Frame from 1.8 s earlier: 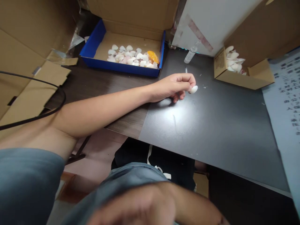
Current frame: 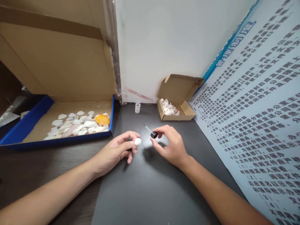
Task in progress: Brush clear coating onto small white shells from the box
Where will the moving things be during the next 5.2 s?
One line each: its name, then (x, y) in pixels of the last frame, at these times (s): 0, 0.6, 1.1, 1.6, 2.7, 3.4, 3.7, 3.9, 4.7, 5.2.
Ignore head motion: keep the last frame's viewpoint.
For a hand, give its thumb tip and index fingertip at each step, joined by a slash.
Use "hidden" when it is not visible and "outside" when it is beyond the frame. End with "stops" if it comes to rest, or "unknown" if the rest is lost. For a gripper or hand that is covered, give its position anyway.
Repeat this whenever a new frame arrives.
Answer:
small white shell: (138, 142) (135, 137) (136, 141) (136, 141) (137, 139) (136, 139) (136, 139) (137, 139) (135, 138) (133, 136)
black-capped coating brush: (152, 133) (153, 137) (152, 138) (154, 139) (153, 142) (153, 142) (152, 142) (154, 140) (152, 139) (151, 138)
left hand: (139, 141)/(137, 144) (138, 138)/(134, 141) (139, 141)/(136, 143) (139, 141)/(137, 144) (138, 139)/(136, 142) (139, 140)/(135, 143) (139, 140)/(135, 142) (139, 140)/(135, 143) (136, 140)/(133, 141) (134, 137)/(132, 139)
right hand: (154, 138)/(154, 134) (155, 143)/(154, 138) (152, 142)/(154, 138) (151, 143)/(156, 141) (149, 150)/(156, 144) (150, 146)/(156, 143) (149, 147)/(155, 142) (151, 144)/(155, 142) (152, 141)/(154, 140) (150, 143)/(152, 140)

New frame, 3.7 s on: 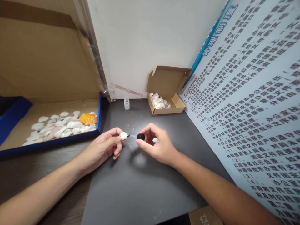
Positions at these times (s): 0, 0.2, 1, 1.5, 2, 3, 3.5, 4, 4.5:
right hand: (136, 143)/(143, 137) (138, 140)/(143, 137) (139, 136)/(142, 135) (137, 138)/(141, 135) (137, 137)/(140, 135) (137, 137)/(141, 134) (135, 142)/(143, 138) (136, 138)/(140, 138) (138, 137)/(140, 141)

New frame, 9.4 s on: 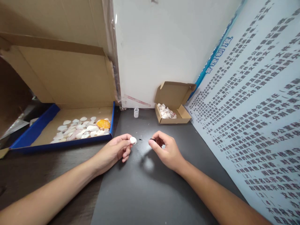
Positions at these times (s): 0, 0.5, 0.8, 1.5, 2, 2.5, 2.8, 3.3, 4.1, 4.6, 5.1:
right hand: (149, 142)/(153, 146) (150, 142)/(153, 147) (151, 140)/(153, 147) (150, 142)/(152, 148) (151, 140)/(153, 148) (151, 142)/(151, 149) (149, 143)/(152, 144) (150, 144)/(147, 138) (149, 145)/(149, 141) stops

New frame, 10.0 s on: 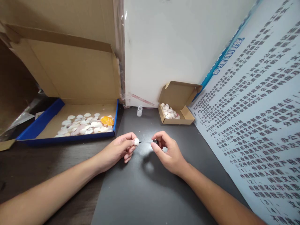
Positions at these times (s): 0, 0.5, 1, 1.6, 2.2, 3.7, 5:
black-capped coating brush: (152, 142) (153, 143) (152, 144) (150, 147) (154, 142) (148, 141) (147, 138)
right hand: (152, 145)/(153, 142) (151, 145)/(152, 145) (154, 141)/(152, 145) (152, 145)/(153, 149) (152, 146)/(157, 142) (154, 137)/(151, 138) (150, 138)/(150, 139)

